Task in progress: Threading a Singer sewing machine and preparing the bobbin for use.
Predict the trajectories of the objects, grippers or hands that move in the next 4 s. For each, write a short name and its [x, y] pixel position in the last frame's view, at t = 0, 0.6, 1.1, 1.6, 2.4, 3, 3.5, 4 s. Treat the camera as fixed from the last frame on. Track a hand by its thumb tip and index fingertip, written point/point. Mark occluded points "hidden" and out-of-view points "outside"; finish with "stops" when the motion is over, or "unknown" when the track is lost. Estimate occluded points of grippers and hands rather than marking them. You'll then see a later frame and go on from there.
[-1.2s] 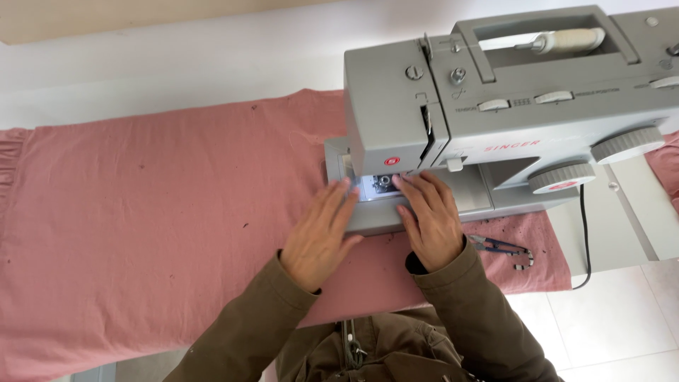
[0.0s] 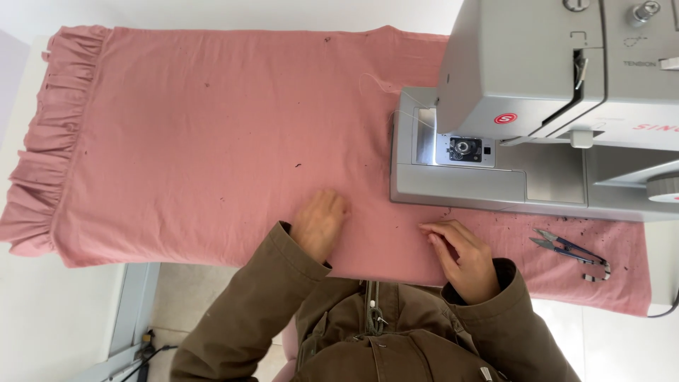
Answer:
left hand: [342, 214]/[337, 207] [301, 171]/[297, 169] [218, 198]/[212, 197] [209, 198]/[204, 199] [218, 94]/[213, 92] [328, 58]/[321, 55] [311, 87]/[307, 90] [394, 268]/[396, 251]
right hand: [433, 238]/[427, 227] [437, 239]/[428, 228] [439, 234]/[430, 224] [439, 230]/[430, 221] [440, 238]/[431, 229] [428, 242]/[421, 237] [423, 254]/[416, 244] [423, 307]/[424, 294]

